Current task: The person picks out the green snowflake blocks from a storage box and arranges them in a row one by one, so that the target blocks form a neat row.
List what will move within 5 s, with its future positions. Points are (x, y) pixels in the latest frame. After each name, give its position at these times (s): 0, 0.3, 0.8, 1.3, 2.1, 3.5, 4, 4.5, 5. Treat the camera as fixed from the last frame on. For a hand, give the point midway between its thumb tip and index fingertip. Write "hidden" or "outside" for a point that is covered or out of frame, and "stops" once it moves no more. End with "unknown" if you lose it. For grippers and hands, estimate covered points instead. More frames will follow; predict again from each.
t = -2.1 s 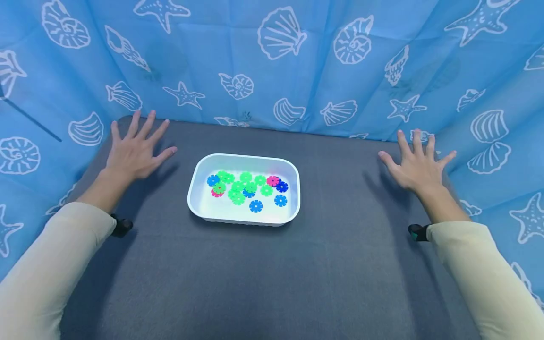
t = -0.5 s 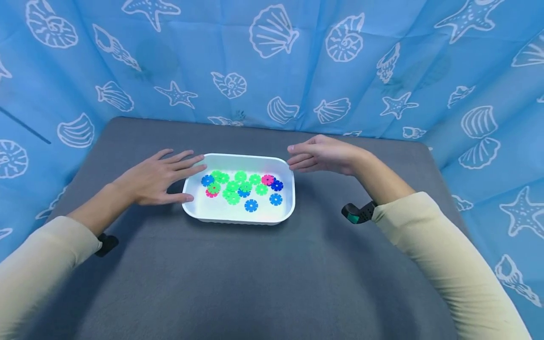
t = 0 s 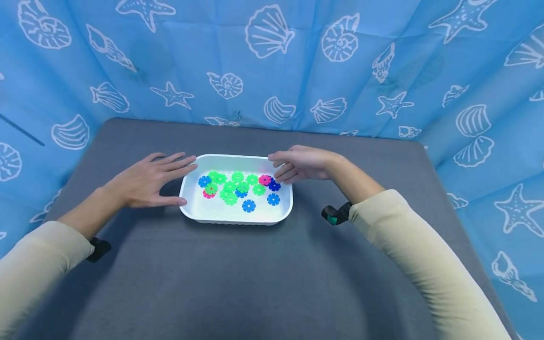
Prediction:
green snowflake block: (243, 187) (243, 187) (243, 187) (243, 187) (246, 187) (245, 213) (249, 212) (253, 211) (257, 210)
left hand: (196, 184) (198, 184) (206, 183) stops
right hand: (276, 162) (271, 168) (267, 167) (261, 169) (249, 169) (238, 198) (242, 211) (252, 214) (261, 205)

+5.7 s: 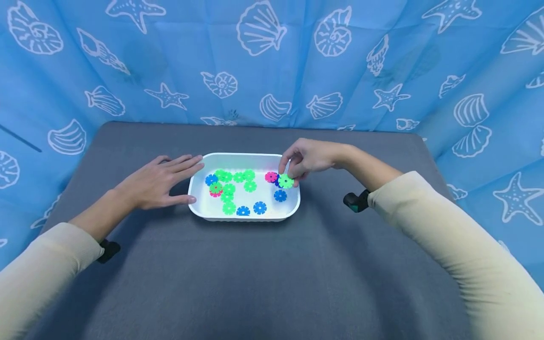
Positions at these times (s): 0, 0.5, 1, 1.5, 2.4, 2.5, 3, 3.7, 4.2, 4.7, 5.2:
green snowflake block: (286, 180) (316, 149) (332, 155) (321, 163) stops
green snowflake block: (229, 209) (229, 209) (229, 209) (229, 209) (229, 209) (229, 209) (229, 209) (229, 209) (226, 210) (215, 208) (210, 210)
right hand: (290, 175) (325, 147) (341, 152) (331, 161) (325, 153) (321, 149) (275, 151) (235, 196) (228, 201) (223, 203) (215, 203)

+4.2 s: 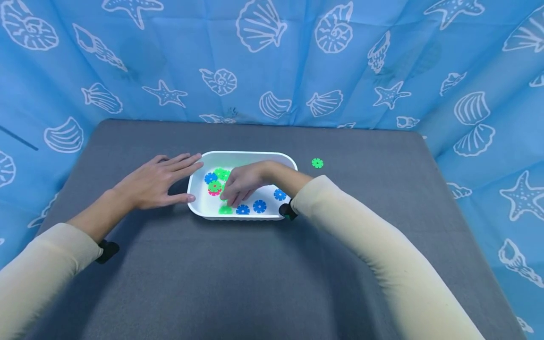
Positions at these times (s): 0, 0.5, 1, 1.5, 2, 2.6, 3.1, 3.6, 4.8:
green snowflake block: (225, 210) (214, 207) (209, 209) (203, 210) (204, 210) (219, 207) (252, 193) (294, 163) (332, 162)
right hand: (228, 200) (222, 202) (214, 202) (208, 209) (211, 212) (225, 207) (258, 190) (302, 161) (341, 160)

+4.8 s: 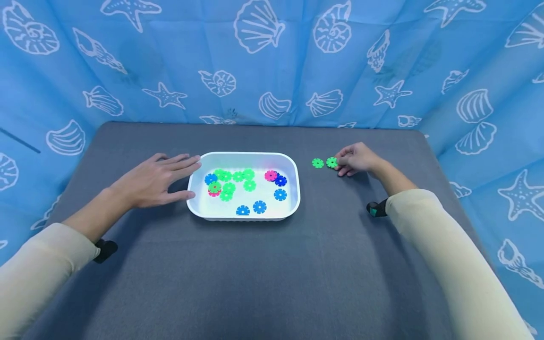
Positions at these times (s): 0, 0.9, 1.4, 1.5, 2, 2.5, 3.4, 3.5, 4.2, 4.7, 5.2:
green snowflake block: (249, 185) (249, 185) (249, 185) (249, 185) (249, 185) (249, 185) (246, 189) (247, 190) (233, 208) (222, 214) (225, 213)
right hand: (341, 160) (341, 156) (321, 142) (313, 141) (276, 157) (263, 168) (249, 177) (249, 178) (235, 196) (229, 210) (231, 213)

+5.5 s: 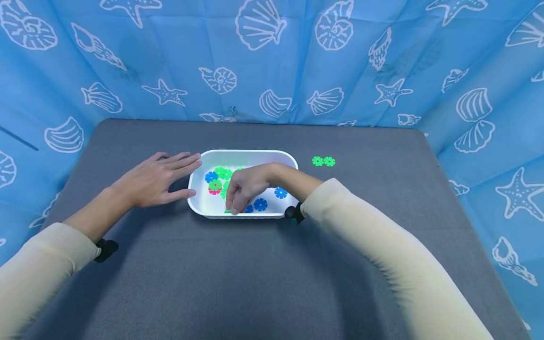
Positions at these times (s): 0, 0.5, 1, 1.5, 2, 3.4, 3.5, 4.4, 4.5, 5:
green snowflake block: (230, 211) (245, 206) (277, 195) (311, 174) (338, 157) (341, 162) stops
right hand: (236, 211) (253, 203) (285, 192) (319, 172) (346, 154) (337, 146) (329, 144) (258, 161) (256, 162) (245, 163)

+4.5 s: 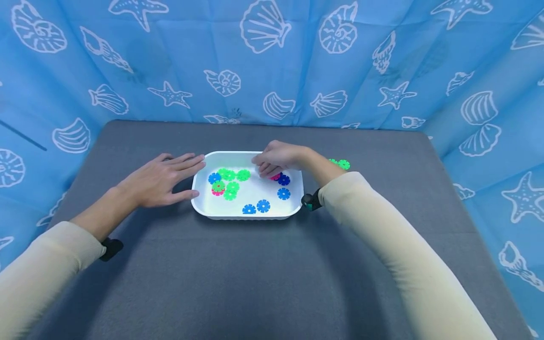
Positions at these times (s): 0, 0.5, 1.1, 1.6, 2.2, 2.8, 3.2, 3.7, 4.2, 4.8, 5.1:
green snowflake block: (243, 175) (243, 175) (229, 176) (222, 178) (211, 185) (205, 184) (204, 190) (202, 194) (202, 196) (207, 190) (205, 188)
right hand: (259, 164) (248, 165) (235, 164) (228, 166) (217, 172) (210, 179) (208, 185) (207, 188) (204, 190) (213, 187) (213, 186)

